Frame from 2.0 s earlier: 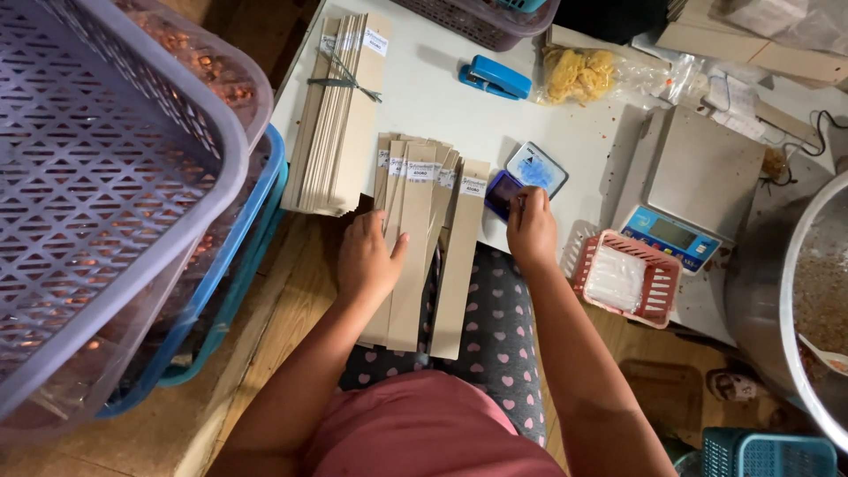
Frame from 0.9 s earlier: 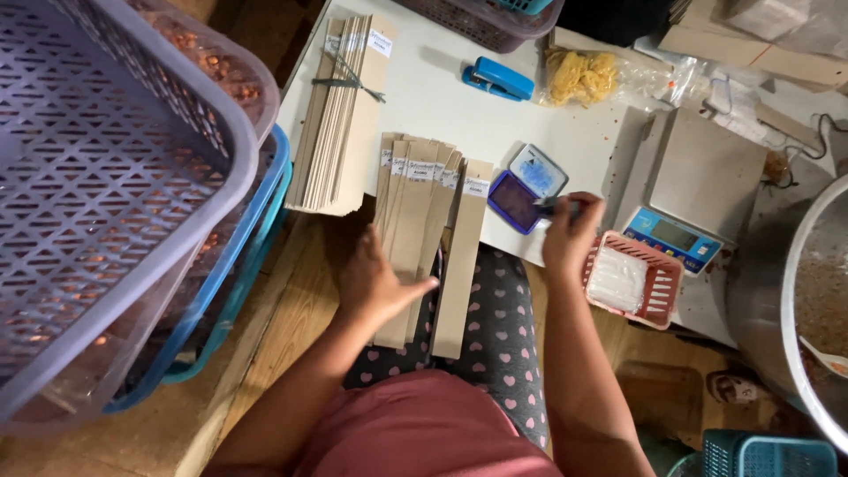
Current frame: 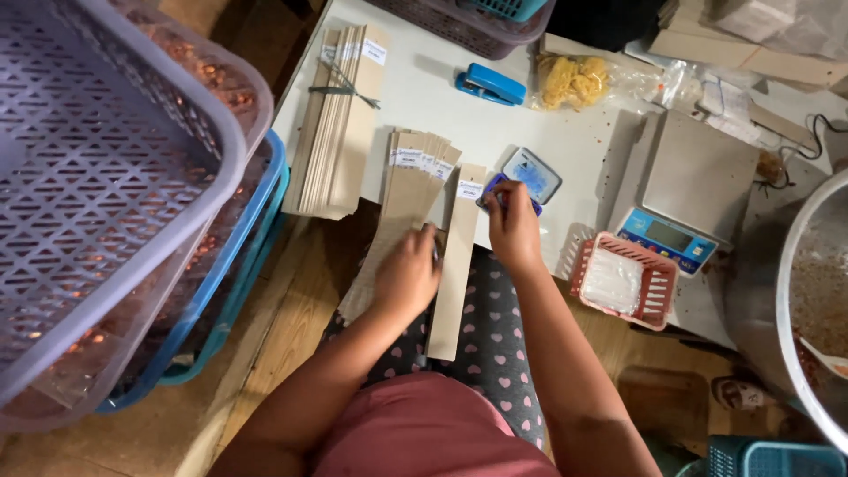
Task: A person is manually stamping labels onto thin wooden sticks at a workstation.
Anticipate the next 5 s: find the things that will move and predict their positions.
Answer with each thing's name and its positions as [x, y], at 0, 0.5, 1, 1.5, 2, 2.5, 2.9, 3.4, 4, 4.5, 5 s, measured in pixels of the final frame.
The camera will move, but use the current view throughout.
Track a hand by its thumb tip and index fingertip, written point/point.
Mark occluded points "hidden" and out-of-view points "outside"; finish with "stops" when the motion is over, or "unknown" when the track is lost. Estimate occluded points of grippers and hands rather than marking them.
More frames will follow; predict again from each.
small blue hand stamp: [494, 200] [464, 192] [531, 180] [537, 175] [537, 175] [537, 175] [537, 175] [537, 175] [541, 184] [508, 290] [532, 351]
fanned stack of labelled beige strips: [400, 225] [390, 227] [390, 227] [402, 233] [404, 182] [400, 157] [403, 155] [394, 165] stops
neat stack of labelled beige strips: [457, 262] [457, 262] [457, 262] [453, 264] [478, 282] [521, 285] [529, 279] [479, 280] [466, 278] [529, 312] [529, 312]
single labelled beige strip: [457, 262] [449, 262] [433, 256] [402, 239] [398, 188] [409, 161] [410, 160] [397, 167] stops
single labelled beige strip: hidden hidden hidden [452, 268] [486, 289] [538, 291] [546, 284] [488, 283] [469, 279] [529, 312] [529, 312]
left hand: [440, 262]/[423, 221] [455, 272]/[432, 251] [427, 242]/[419, 249] [426, 266]/[374, 220] [408, 226]/[376, 179] [409, 198]/[374, 151] [406, 198]/[386, 155] [493, 242]/[476, 240] [471, 267]/[443, 236] [502, 306]/[504, 222] [532, 385]/[564, 338]
right hand: [490, 200]/[499, 192] [468, 190]/[476, 184] [564, 176]/[563, 180] [431, 281]/[470, 263] [456, 299]/[475, 284] [492, 306]/[506, 295] [497, 297]/[518, 274] [457, 297]/[481, 276] [554, 201]/[560, 187] [515, 293]/[519, 266] [555, 349]/[523, 315]

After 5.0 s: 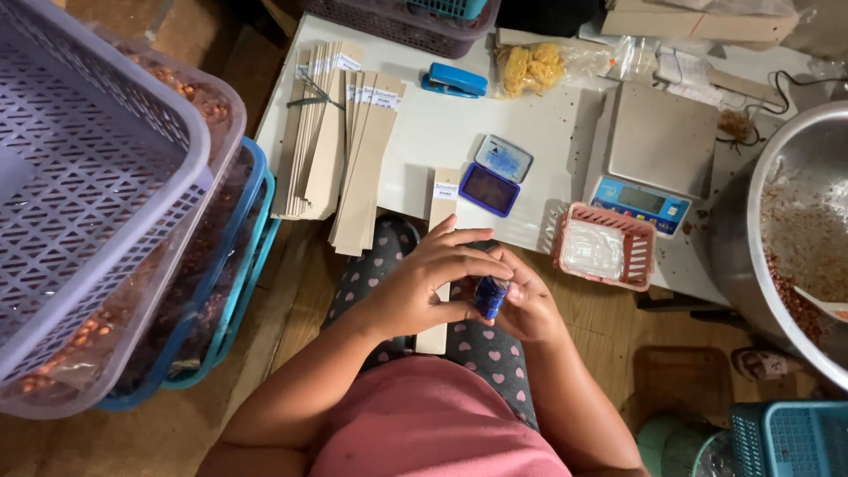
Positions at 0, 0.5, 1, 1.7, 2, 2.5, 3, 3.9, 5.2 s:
small blue hand stamp: [490, 295] [493, 306] [497, 311] [498, 308] [501, 303] [497, 300] [501, 307] [501, 310] [505, 314]
left hand: [489, 322]/[507, 271] [496, 331]/[511, 283] [500, 332]/[515, 286] [503, 329]/[517, 283] [506, 329]/[517, 281] [503, 327]/[513, 278] [506, 330]/[518, 282] [503, 338]/[515, 286] [509, 344]/[521, 290]
right hand: [515, 294]/[486, 271] [515, 304]/[493, 286] [516, 304]/[498, 283] [520, 299]/[502, 281] [522, 307]/[504, 280] [513, 305]/[496, 284] [519, 310]/[501, 290] [521, 313]/[497, 285] [525, 315]/[493, 297]

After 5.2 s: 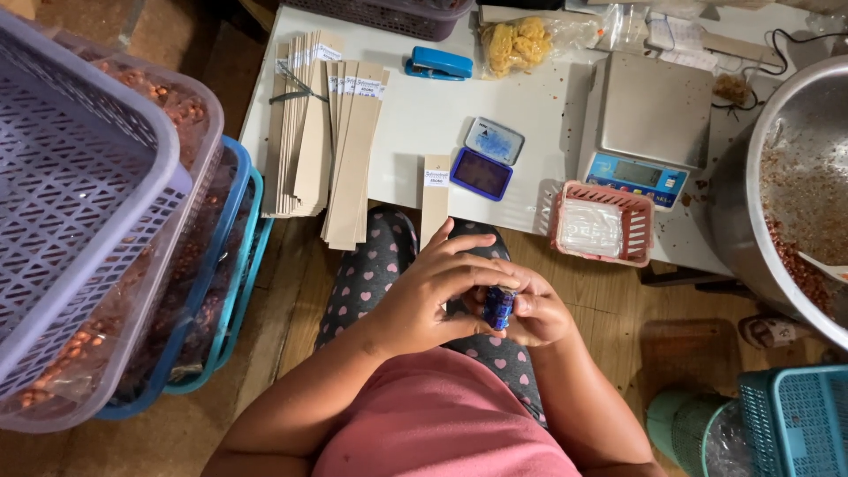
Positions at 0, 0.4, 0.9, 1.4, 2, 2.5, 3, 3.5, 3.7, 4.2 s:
small blue hand stamp: [498, 306] [500, 304] [482, 229] [488, 170] [477, 179] [443, 184] [449, 178] [496, 179] [466, 183] [447, 180]
neat stack of labelled beige strips: [433, 220] [433, 220] [429, 247] [441, 258] stops
single labelled beige strip: [433, 220] [433, 220] [428, 247] [440, 258] [441, 256] [441, 256] [441, 256] [436, 254] [415, 250] [392, 244]
left hand: [503, 337]/[512, 281] [503, 335]/[510, 280] [459, 266]/[443, 222] [437, 258]/[429, 253] [441, 257]/[427, 240] [449, 257]/[446, 219] [446, 256]/[443, 220] [439, 252]/[423, 250] [411, 237]/[408, 242] [417, 237]/[408, 230]
right hand: [520, 306]/[487, 290] [526, 307]/[487, 281] [506, 218]/[493, 220] [480, 178]/[484, 159] [476, 182]/[480, 174] [444, 183]/[448, 177] [452, 177]/[454, 171] [493, 178]/[498, 174] [470, 181]/[473, 175] [453, 181]/[454, 176]

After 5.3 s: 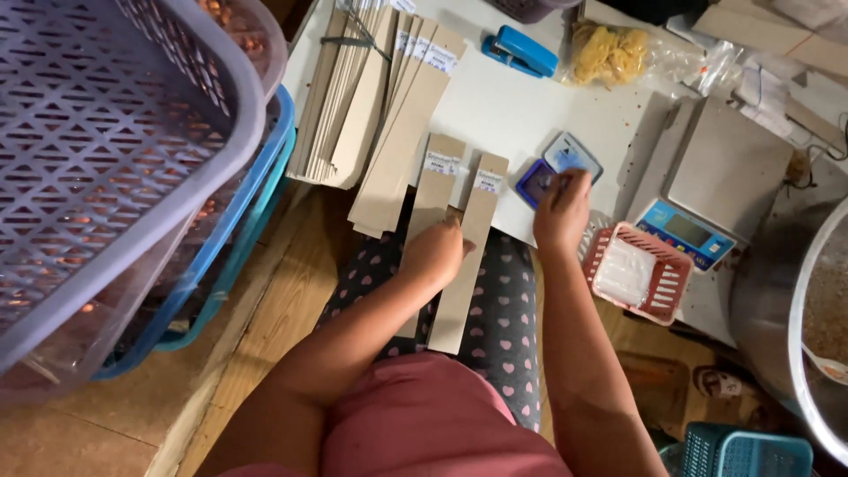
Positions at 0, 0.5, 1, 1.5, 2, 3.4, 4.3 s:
small blue hand stamp: [558, 184] [500, 189] [551, 191] [490, 187] [547, 190] [526, 188] [485, 188]
single labelled beige strip: [468, 254] [424, 241] [419, 234] hidden hidden hidden hidden
single labelled beige strip: hidden [469, 258] [460, 253] [419, 241] [413, 233] hidden hidden
single labelled beige strip: hidden hidden hidden [464, 255] [457, 250] [418, 235] hidden
single labelled beige strip: hidden hidden hidden hidden hidden [463, 252] [422, 236]
left hand: [470, 243]/[450, 234] [422, 222]/[413, 219] [462, 241]/[448, 233] [413, 217]/[402, 207] [454, 239]/[441, 230] [458, 241]/[443, 238] [415, 217]/[410, 222]
right hand: [550, 183]/[555, 177] [499, 187]/[505, 185] [554, 185]/[560, 182] [499, 183]/[504, 180] [551, 189]/[557, 180] [535, 186]/[541, 183] [488, 186]/[495, 182]

